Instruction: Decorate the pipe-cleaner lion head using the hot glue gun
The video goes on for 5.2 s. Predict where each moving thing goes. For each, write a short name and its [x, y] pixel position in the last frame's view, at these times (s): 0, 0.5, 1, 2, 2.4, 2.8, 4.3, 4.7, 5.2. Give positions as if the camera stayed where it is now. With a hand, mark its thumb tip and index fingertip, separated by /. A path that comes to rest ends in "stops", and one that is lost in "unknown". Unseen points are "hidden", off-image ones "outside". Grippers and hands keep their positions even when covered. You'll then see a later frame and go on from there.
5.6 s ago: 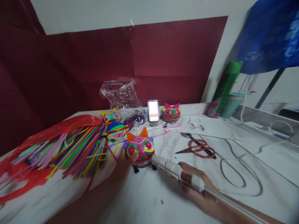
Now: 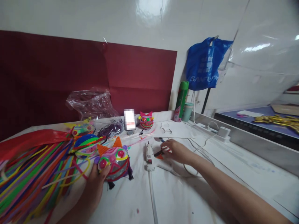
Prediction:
white hot glue gun: [151, 160] [151, 160] [151, 160] [151, 160] [151, 160] [151, 160] [152, 170] stops
left hand: [110, 163]/[105, 155] [109, 163]/[105, 157] [110, 164]/[105, 157] [110, 164]/[105, 157] [109, 165]/[104, 156] [102, 160]/[101, 153] [105, 160]/[107, 154] [107, 161]/[107, 156] [107, 162]/[109, 156]
right hand: [165, 153]/[161, 151] [175, 151]/[172, 152] [146, 155]/[147, 159] [138, 149]/[138, 152] [152, 137]/[153, 135] [137, 149]/[136, 149] [153, 176]/[148, 178] [149, 182]/[145, 186] [151, 179]/[146, 184]

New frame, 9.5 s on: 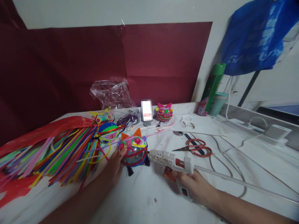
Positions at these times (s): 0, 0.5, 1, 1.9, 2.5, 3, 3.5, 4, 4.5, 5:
right hand: [172, 171]/[167, 177] [171, 173]/[164, 176] [169, 179]/[162, 180] [170, 175]/[165, 181] [171, 174]/[166, 178] stops

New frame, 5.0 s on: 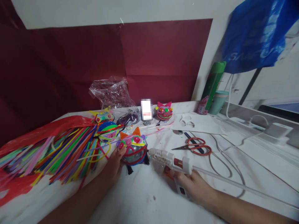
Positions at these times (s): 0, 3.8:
white hot glue gun: [172, 162] [169, 168]
right hand: [171, 171]/[166, 176] [167, 176]/[161, 179]

